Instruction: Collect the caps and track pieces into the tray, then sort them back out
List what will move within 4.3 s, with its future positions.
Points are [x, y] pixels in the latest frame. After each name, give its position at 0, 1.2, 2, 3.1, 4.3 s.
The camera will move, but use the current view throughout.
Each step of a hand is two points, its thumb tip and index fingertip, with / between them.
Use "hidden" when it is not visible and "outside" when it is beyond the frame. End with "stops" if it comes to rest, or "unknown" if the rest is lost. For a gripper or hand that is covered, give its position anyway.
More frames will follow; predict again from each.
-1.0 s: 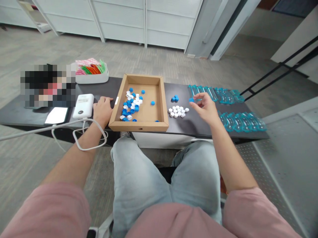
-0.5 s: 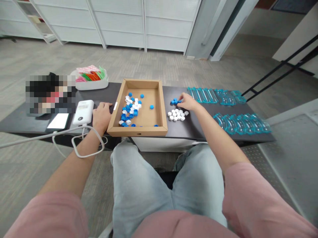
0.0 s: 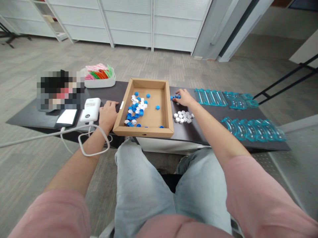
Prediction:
blue cap: [158, 107] [184, 97] [176, 95] hidden [180, 93]
white cap: hidden hidden hidden [166, 95] [189, 121]
right hand: [173, 100]/[175, 95] [183, 99]/[183, 93] [171, 97]/[172, 93] [164, 99]/[163, 94] [189, 123]/[186, 120]

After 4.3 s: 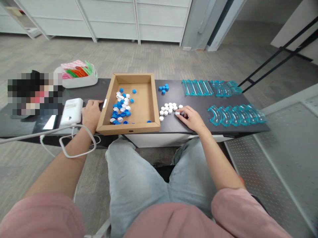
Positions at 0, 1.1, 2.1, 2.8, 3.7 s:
left hand: [103, 107]/[102, 103] [103, 107]/[101, 103] [104, 109]/[104, 103] [105, 111]/[105, 104] [95, 106]/[99, 105]
right hand: [177, 115]/[175, 113] [159, 119]/[157, 107] [163, 115]/[162, 107] [136, 110]/[132, 111] [185, 102]/[187, 105]

